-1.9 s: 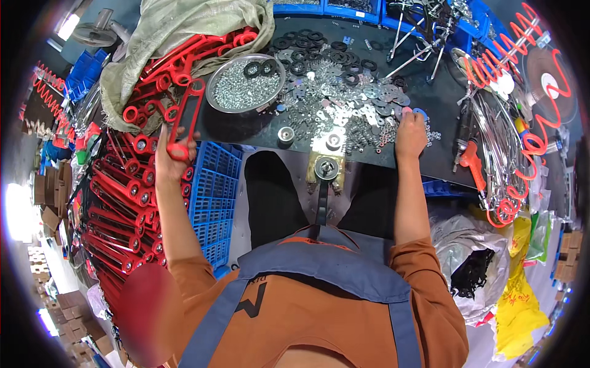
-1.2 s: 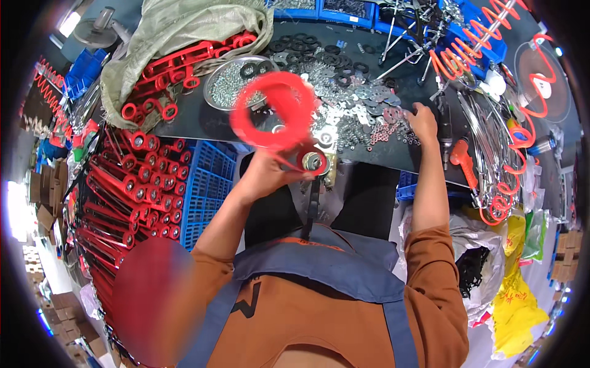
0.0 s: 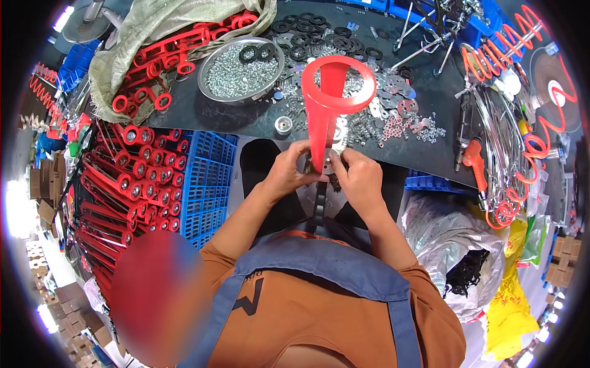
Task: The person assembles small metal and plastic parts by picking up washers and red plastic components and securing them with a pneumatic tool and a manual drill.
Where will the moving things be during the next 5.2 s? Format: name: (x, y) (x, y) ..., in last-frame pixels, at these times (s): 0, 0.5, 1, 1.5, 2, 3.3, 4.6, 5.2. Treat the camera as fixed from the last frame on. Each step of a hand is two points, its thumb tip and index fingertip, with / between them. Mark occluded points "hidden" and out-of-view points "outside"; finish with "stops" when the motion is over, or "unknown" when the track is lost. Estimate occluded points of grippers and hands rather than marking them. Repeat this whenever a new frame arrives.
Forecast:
red caulking gun frame: (329, 118) (332, 118) (327, 121) (306, 111) (306, 111) (306, 111) (340, 123) (334, 121)
orange pneumatic screwdriver: (474, 159) (474, 159) (474, 159) (479, 162) (486, 166) (404, 209) (393, 153) (422, 206)
small silver screw: hidden hidden hidden hidden (223, 59) (311, 182) hidden hidden
left hand: (324, 178)/(319, 144) (325, 179)/(324, 160) (248, 80)/(240, 72) (224, 55)/(228, 56) (212, 56)/(219, 61) (296, 170)/(311, 187) (325, 183)/(329, 175) (281, 183)/(292, 186)
right hand: (331, 156)/(345, 167) (332, 156)/(345, 164) (333, 155)/(346, 162) (457, 148)/(462, 147) (481, 180)/(487, 164) (382, 236)/(375, 208) (398, 188)/(386, 164) (403, 234)/(400, 200)

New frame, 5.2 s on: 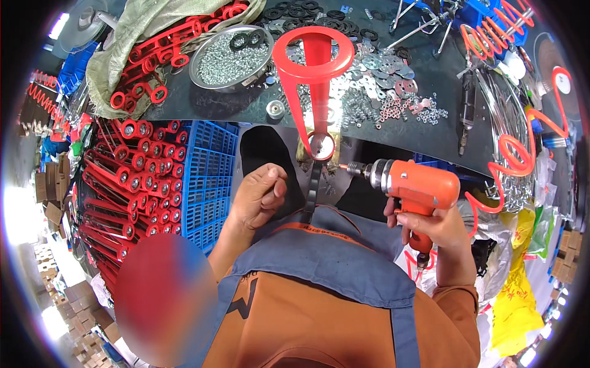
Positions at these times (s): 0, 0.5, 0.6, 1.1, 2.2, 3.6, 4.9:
red caulking gun frame: (313, 97) (313, 97) (313, 97) (313, 97) (320, 103) (135, 110) (300, 98)
flat silver washer plate: (321, 145) (321, 145) (321, 145) (321, 145) (320, 151) (252, 155) hidden
black trigger handle with steel rod: (316, 175) (316, 175) (316, 175) (316, 175) (316, 175) (239, 196) (301, 178)
orange pneumatic screwdriver: (419, 188) (397, 193) (389, 191) (375, 186) (384, 134) (479, 146) (479, 146)
left hand: (273, 169)/(285, 171) (285, 171)/(295, 177) (283, 169)/(295, 179) (283, 163)/(298, 181) (332, 163)/(315, 130) (157, 139)/(240, 94) (314, 130)/(332, 106)
right hand: (400, 219)/(396, 183) (382, 227)/(373, 190) (375, 225)/(366, 189) (364, 220)/(358, 189) (399, 172)/(387, 138) (330, 142)/(334, 141) (328, 98)/(326, 75)

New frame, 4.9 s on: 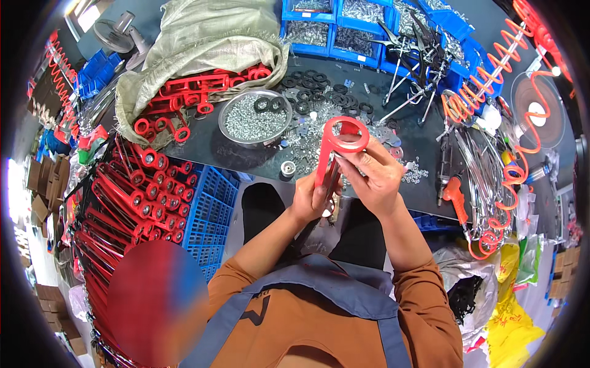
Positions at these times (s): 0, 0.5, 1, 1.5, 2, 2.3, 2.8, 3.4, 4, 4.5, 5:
red caulking gun frame: (334, 161) (324, 165) (323, 165) (330, 164) (335, 164) (336, 157) (245, 165) (138, 177) (98, 277) hidden hidden
flat silver washer plate: hidden hidden (330, 199) hidden hidden hidden hidden (192, 248) hidden hidden hidden
black trigger handle with steel rod: (313, 221) (311, 219) (316, 218) (317, 215) (308, 219) (309, 218) (284, 241) (183, 278) (76, 258) hidden hidden
black straight pneumatic driver: (446, 158) (443, 150) (435, 157) (462, 153) (340, 52) (357, 59) (443, 158) hidden hidden (444, 161) (444, 161)
black trigger handle with steel rod: hidden hidden hidden hidden hidden hidden hidden hidden hidden (421, 82) (433, 83)
left hand: (324, 186)/(336, 169) (323, 181)/(330, 170) (321, 183)/(329, 169) (334, 180)/(338, 180) (339, 181)/(340, 180) (338, 179)/(342, 177) (266, 179)/(288, 171) (174, 199)/(184, 178) (94, 275)/(86, 257) (86, 261)/(77, 256) (81, 218)/(72, 213)
right hand: (340, 162)/(342, 146) (437, 158)/(453, 158) (419, 154)/(429, 145) (438, 145)/(451, 131) (336, 75)/(342, 51) (352, 76)/(355, 53) (430, 163)/(443, 152) (295, 229)/(284, 211) (262, 230)/(258, 225) (357, 134)/(353, 133) (415, 94)/(411, 95)

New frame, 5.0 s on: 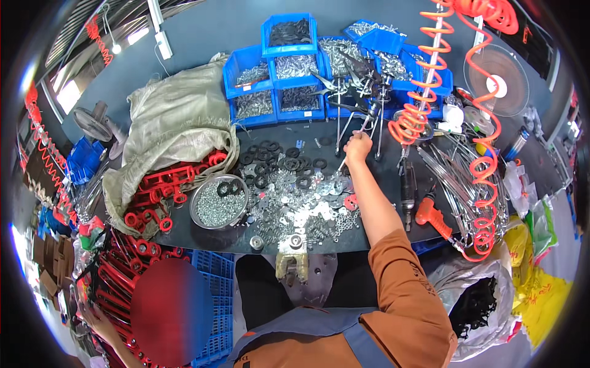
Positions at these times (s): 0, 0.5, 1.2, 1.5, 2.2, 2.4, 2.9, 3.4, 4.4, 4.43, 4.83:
black trigger handle with steel rod: (372, 115) (243, 266) (223, 286) (230, 285) (240, 281) (240, 282) (242, 286) (278, 283) (289, 286) stops
round metal cup disc: hidden hidden hidden hidden hidden hidden hidden hidden (294, 194) (297, 206) (305, 252)
left hand: (92, 301)/(83, 297) (206, 295)/(206, 214) (190, 276)/(208, 245) (213, 294)/(221, 247) (243, 281)/(267, 274) (248, 291)/(266, 275) (243, 288)/(202, 249) (282, 279)/(284, 260) (306, 281)/(303, 258) (305, 283)/(302, 259) (295, 277)/(300, 261)
right hand: (361, 130)/(358, 133) (311, 279)/(304, 277) (331, 292)/(331, 308) (333, 292)/(338, 304) (337, 294)/(339, 295) (336, 299)/(339, 303) (333, 301)/(337, 310) (320, 289)/(322, 278) (305, 180)/(304, 177) (303, 193)/(300, 192) (308, 243)/(304, 241)

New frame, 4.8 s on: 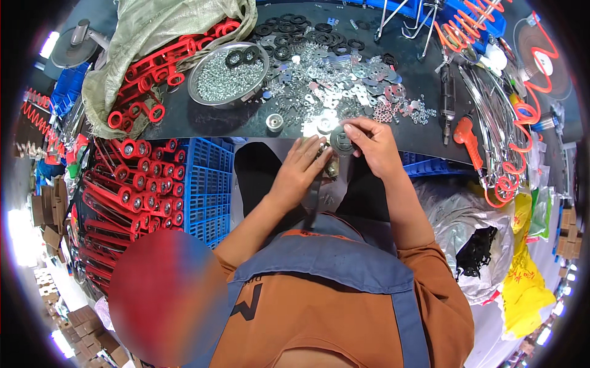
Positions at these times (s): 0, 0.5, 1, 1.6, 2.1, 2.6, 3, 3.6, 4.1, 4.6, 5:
round metal cup disc: (344, 139) (321, 152) (317, 156) (322, 154) (322, 154) (322, 154) (322, 154) (322, 154) hidden hidden hidden
red caulking gun frame: hidden hidden hidden (144, 88) (255, 67) (324, 108) (321, 110) (319, 120) (328, 112) (322, 121) (313, 121)
flat silver washer plate: hidden hidden hidden hidden hidden hidden hidden (377, 69) (334, 151) (325, 156) (322, 157)
left hand: (319, 170)/(329, 151) (312, 179)/(312, 163) (312, 174)/(316, 166) (170, 102)/(172, 119) (270, 169)/(257, 173) (325, 171)/(310, 129) (330, 170)/(317, 133) (328, 174)/(315, 141) (332, 171)/(309, 139) (331, 175)/(319, 153) (329, 176)/(317, 154)
right hand: (346, 128)/(340, 126) (324, 143)/(326, 134) (332, 146)/(338, 143) (360, 145)/(360, 142) (241, 110)/(246, 84) (314, 101)/(304, 96) (348, 129)/(347, 113) (374, 78)/(380, 69) (334, 151)/(333, 156) (329, 165)/(340, 170) (327, 161)/(333, 171)

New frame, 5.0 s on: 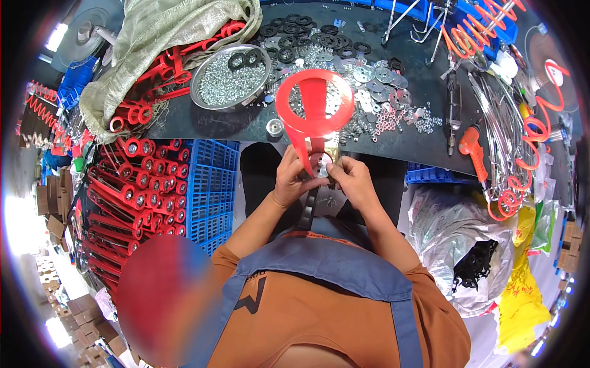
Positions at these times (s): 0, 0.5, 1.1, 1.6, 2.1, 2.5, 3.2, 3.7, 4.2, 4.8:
orange pneumatic screwdriver: (472, 147) (472, 146) (489, 154) (437, 181) (397, 175) (396, 193) (384, 160) (358, 146) (412, 195) (402, 203)
red caulking gun frame: (313, 129) (286, 114) (286, 114) (286, 114) (286, 114) (286, 114) (306, 112) (328, 126) (318, 123) (318, 123)
small silver screw: hidden hidden hidden (218, 74) (284, 165) (300, 174) hidden hidden hidden hidden
small silver screw: hidden hidden hidden hidden hidden hidden hidden hidden (282, 186) (308, 188)
left hand: (328, 182)/(318, 160) (240, 128)/(235, 118) (230, 63)/(228, 67) (210, 75)/(216, 72) (271, 158)/(282, 164) (288, 162)/(295, 173) (320, 187)/(326, 175) (322, 183)/(324, 174) (272, 177)/(282, 179) (288, 181)/(302, 182)
right hand: (327, 167)/(333, 178) (453, 145)/(459, 137) (483, 163)/(480, 155) (440, 210)/(403, 189) (375, 211)/(367, 183) (371, 221)/(365, 186) (377, 191)/(367, 165) (356, 172)/(360, 162) (398, 226)/(396, 186) (383, 236)/(376, 203)

